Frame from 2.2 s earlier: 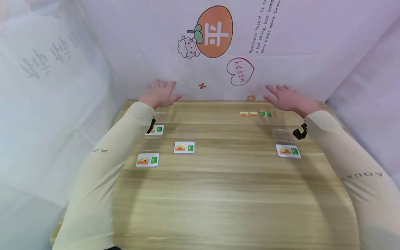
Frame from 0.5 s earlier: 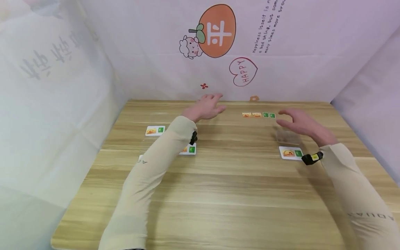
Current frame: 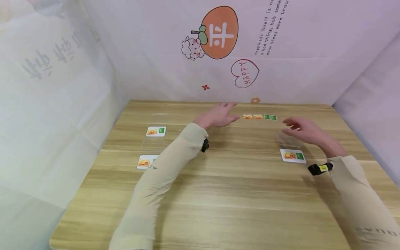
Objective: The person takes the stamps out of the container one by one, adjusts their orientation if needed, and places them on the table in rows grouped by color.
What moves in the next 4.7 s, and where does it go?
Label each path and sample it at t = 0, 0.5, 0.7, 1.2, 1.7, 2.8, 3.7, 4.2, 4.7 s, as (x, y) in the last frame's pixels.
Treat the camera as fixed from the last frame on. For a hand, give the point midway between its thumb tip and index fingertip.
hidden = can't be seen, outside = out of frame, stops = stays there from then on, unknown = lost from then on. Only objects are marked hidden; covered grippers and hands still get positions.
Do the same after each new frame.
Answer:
left hand: (242, 109) (254, 116) (258, 119) (268, 131) (278, 138) (289, 157) stops
right hand: (286, 126) (288, 133) (290, 135) (292, 141) (292, 146) (295, 154) stops

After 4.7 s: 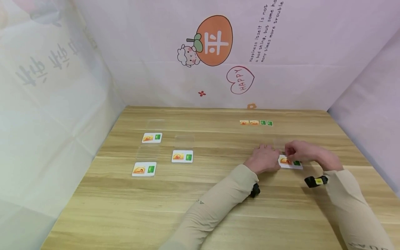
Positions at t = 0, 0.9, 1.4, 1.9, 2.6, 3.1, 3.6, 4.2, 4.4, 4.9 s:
yellow-orange stamp: (286, 161) (285, 160) (283, 158) (283, 156) (280, 153) (272, 149) (264, 147) (258, 143) (256, 142) (251, 135)
left hand: (283, 161) (282, 160) (282, 159) (280, 158) (270, 157) (259, 158) (252, 153) (244, 150) (241, 149) (235, 148)
right hand: (291, 159) (293, 157) (293, 156) (293, 154) (289, 152) (281, 149) (272, 146) (266, 141) (264, 140) (258, 133)

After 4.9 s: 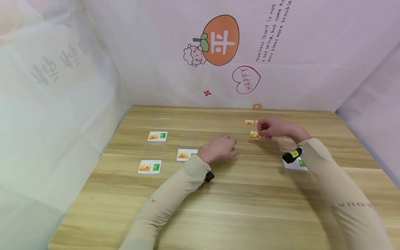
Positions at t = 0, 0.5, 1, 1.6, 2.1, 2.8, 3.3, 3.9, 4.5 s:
yellow-orange stamp: (256, 135) (248, 131) (245, 127) (243, 124) (243, 122) (241, 122) stops
left hand: (240, 149) (236, 148) (232, 149) (228, 151) (227, 154) (225, 157) stops
right hand: (264, 134) (255, 129) (253, 125) (250, 122) (249, 119) stops

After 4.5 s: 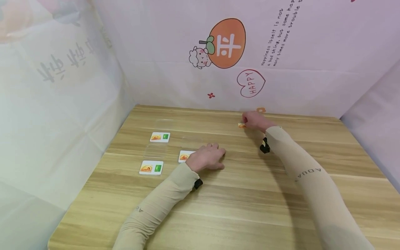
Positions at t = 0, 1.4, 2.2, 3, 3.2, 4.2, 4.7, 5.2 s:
left hand: (228, 160) (242, 154) (255, 154) (267, 159) (269, 162) (285, 168) (290, 168) (292, 169)
right hand: (250, 123) (256, 124) (265, 127) (277, 137) (279, 138) (293, 150) (302, 159) (307, 166)

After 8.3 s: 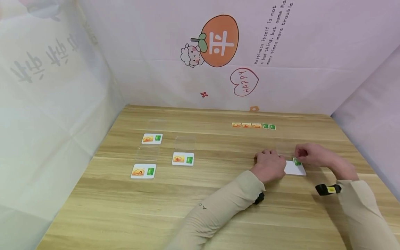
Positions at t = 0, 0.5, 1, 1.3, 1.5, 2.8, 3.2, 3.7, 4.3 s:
green stamp: (297, 162) (296, 160) (295, 155) (296, 153) (295, 152) (289, 140) (288, 137) (285, 133) (282, 131)
right hand: (300, 159) (300, 157) (299, 152) (299, 150) (298, 149) (292, 137) (291, 134) (289, 131) (285, 128)

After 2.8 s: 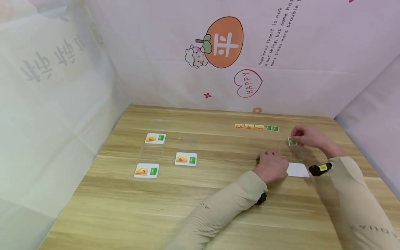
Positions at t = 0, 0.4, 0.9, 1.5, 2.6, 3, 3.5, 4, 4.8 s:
green stamp: (292, 142) (291, 139) (288, 135) (285, 132) (283, 129) stops
right hand: (296, 139) (294, 136) (292, 132) (288, 129) (286, 127) stops

